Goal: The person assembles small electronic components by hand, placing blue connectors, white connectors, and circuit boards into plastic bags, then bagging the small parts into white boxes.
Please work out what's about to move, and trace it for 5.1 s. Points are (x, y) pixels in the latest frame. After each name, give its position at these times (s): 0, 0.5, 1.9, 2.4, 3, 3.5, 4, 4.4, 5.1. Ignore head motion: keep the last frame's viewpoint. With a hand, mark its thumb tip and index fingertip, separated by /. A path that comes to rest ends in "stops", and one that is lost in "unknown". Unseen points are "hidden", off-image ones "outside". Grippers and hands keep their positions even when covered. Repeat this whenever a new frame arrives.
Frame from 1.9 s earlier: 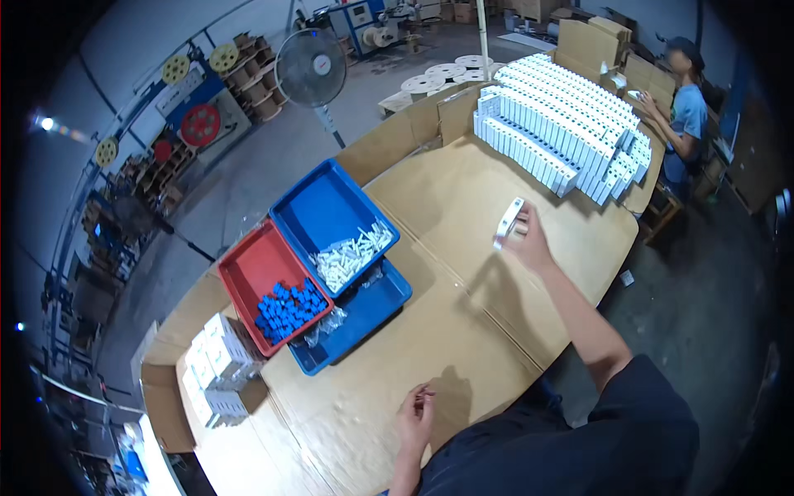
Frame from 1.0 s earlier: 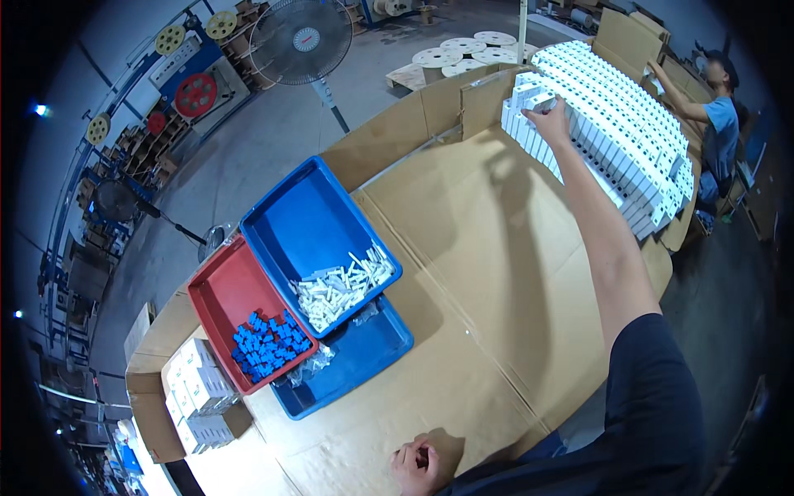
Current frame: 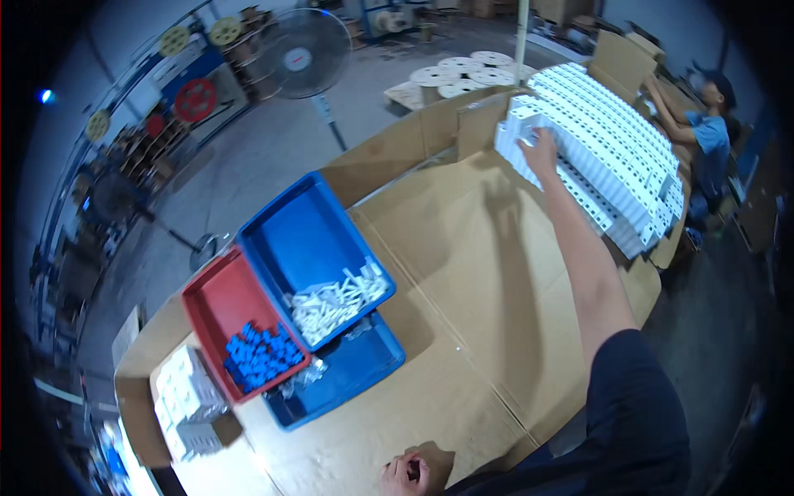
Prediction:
white plastic box base: hidden hidden (183, 352) (171, 341) (186, 409) (291, 432) (325, 463) (322, 460) (339, 465)
white square box lid: hidden hidden (180, 350) (173, 342) (189, 408) (295, 429) (330, 460) (327, 458) (344, 462)
left hand: (422, 459)/(417, 454) (429, 452)/(420, 441) (340, 495)/(323, 488) (342, 493)/(325, 487) (336, 493)/(319, 487) (319, 477)/(319, 461) (325, 474)/(307, 441) (313, 467)/(308, 435) (326, 465)/(353, 441)
right hand: (517, 140)/(535, 128) (518, 345)/(513, 336) (180, 351)/(188, 334) (172, 344)/(169, 326) (193, 407)/(176, 388) (267, 396)/(257, 402) (293, 435)/(301, 444) (320, 468)/(294, 450) (353, 494)/(326, 452)

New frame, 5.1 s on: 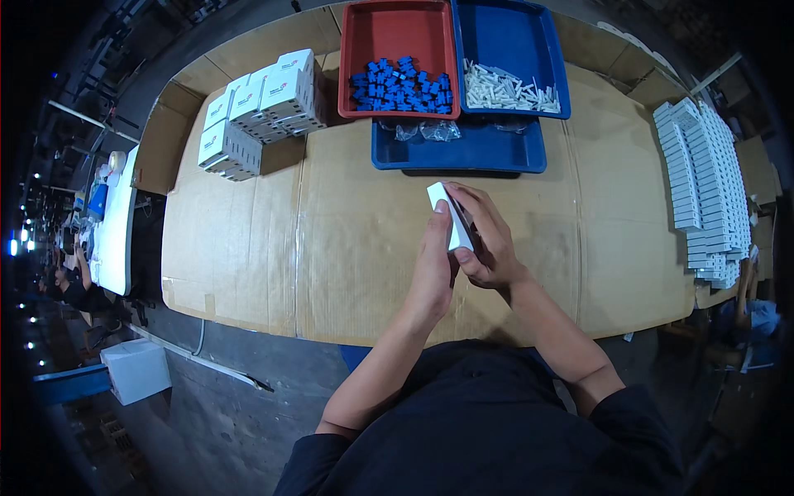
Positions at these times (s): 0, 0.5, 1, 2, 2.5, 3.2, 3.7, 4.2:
white plastic box base: (447, 217) (452, 226) (446, 231) (452, 232) (442, 240) (435, 261) (430, 274) (419, 251)
white square box lid: (455, 216) (460, 224) (455, 229) (460, 228) (450, 238) (445, 258) (441, 272) (429, 248)
left hand: (436, 206)/(462, 207) (443, 215)/(464, 213) (435, 220)/(455, 214) (464, 251)/(430, 200) (463, 263)/(425, 201) (437, 296)/(423, 220) (422, 313)/(428, 233) (433, 285)/(409, 212)
right hand: (452, 254)/(452, 190) (464, 254)/(456, 202) (468, 257)/(449, 205) (477, 266)/(464, 225) (454, 254)/(446, 221) (447, 270)/(440, 234) (445, 277)/(434, 246) (434, 274)/(435, 233)

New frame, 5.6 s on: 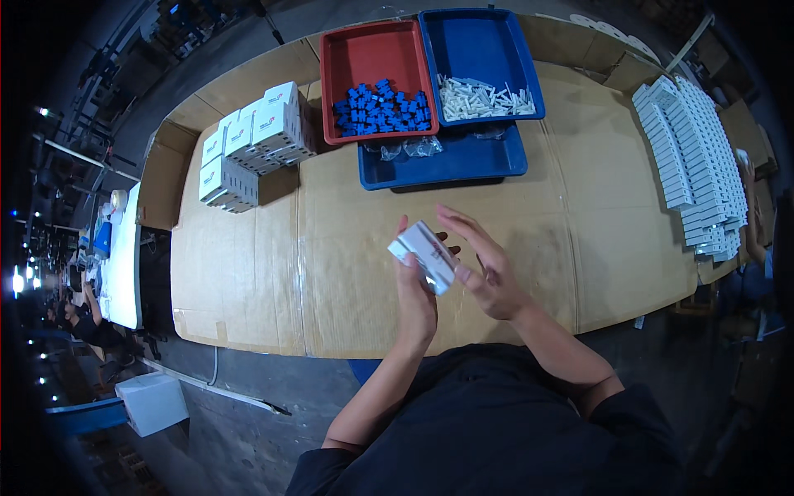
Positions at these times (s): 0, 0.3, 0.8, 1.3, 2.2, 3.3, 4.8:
white plastic box base: (422, 258) (417, 250) (425, 252) (431, 260) (453, 286) (439, 308) (438, 291)
white square box lid: (431, 253) (424, 248) (432, 249) (440, 257) (464, 289) (453, 312) (449, 289)
left hand: (421, 253)/(404, 218) (404, 243)/(428, 231) (412, 244)/(437, 242) (442, 272)/(400, 214) (447, 310)/(445, 254) (416, 352)/(432, 261) (440, 323)/(425, 258)
right hand: (459, 265)/(443, 223) (444, 275)/(435, 240) (451, 270)/(448, 241) (482, 280)/(458, 246) (466, 326)/(473, 283) (477, 278)/(444, 291) (456, 297)/(440, 271)

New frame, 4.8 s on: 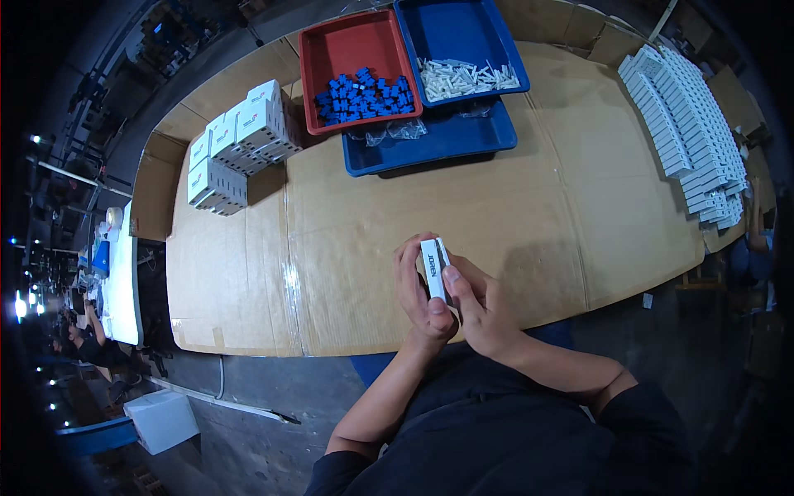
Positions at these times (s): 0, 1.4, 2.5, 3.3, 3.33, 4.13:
white plastic box base: (433, 270) (432, 265) (422, 239) stops
white square box lid: (444, 267) (496, 204) (488, 239) stops
small clear plastic bag: hidden hidden hidden (475, 177) (474, 188) (466, 236)
left hand: (437, 302)/(417, 236) (407, 253)/(438, 239) (443, 278)/(426, 253) (443, 275)/(422, 247) (443, 266)/(433, 242) (451, 238)/(466, 241)
right hand: (452, 273)/(434, 248) (490, 229)/(488, 191) (497, 172)/(498, 162) (510, 179)/(500, 179) (508, 188)/(498, 188) (477, 220)/(471, 224)

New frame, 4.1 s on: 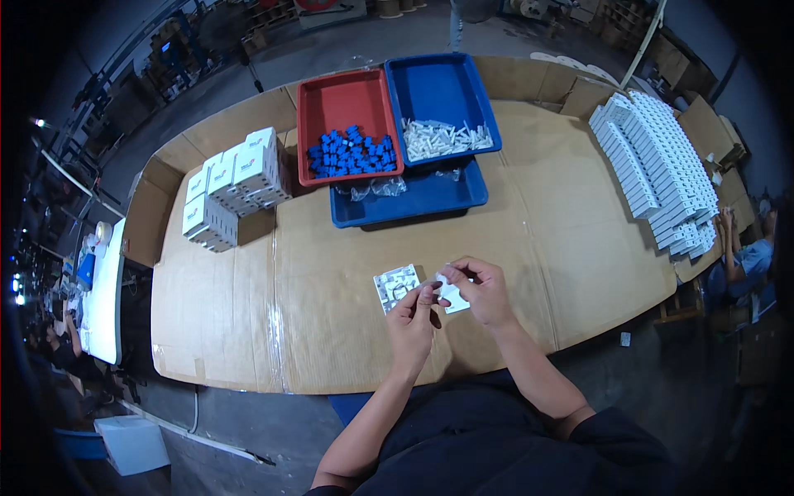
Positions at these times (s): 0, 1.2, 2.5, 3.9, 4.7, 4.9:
small clear plastic bag: (438, 284) (421, 295) (417, 300) (421, 299) (431, 315) (429, 328)
left hand: (424, 286)/(439, 289) (422, 301)/(421, 294) (406, 292)/(417, 294) (427, 316)/(416, 287) (422, 309)/(436, 314) (421, 310)/(438, 319)
right hand: (448, 269)/(443, 273) (426, 299)/(426, 287) (432, 306)/(431, 296) (434, 305)/(428, 295) (441, 297)/(416, 298) (437, 300)/(412, 309)

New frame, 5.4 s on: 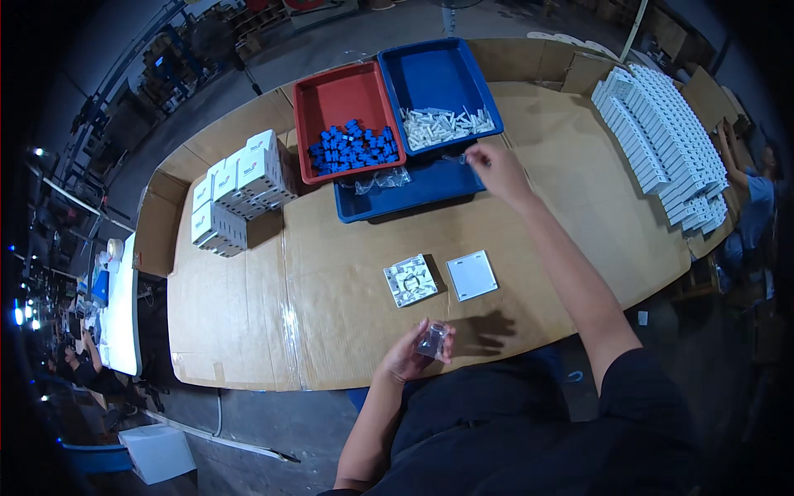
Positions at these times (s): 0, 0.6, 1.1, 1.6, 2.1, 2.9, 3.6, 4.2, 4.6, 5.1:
small clear plastic bag: (433, 341) (431, 335) (427, 334) (444, 310) (450, 316) (448, 314) stops
small white connector: hidden hidden (490, 122) (448, 291) hidden hidden hidden hidden hidden hidden
small white connector: hidden hidden hidden hidden hidden hidden hidden (470, 117) (469, 235) (448, 297)
left hand: (419, 314)/(448, 328) (419, 314)/(449, 327) (412, 309)/(443, 321) (429, 291)/(459, 301) (435, 300)/(455, 305) (435, 300)/(458, 301) (433, 293)/(466, 299) (432, 292)/(465, 300) (432, 286)/(465, 293) (436, 287)/(460, 294)
right hand: (473, 160)/(469, 159) (460, 120)/(457, 119) (479, 98)/(473, 98) (452, 287)/(450, 282) (446, 303)/(442, 307) (437, 303)/(439, 309) (473, 131)/(468, 128) (473, 117)/(467, 114) (471, 225)/(464, 219) (454, 296)/(453, 291)

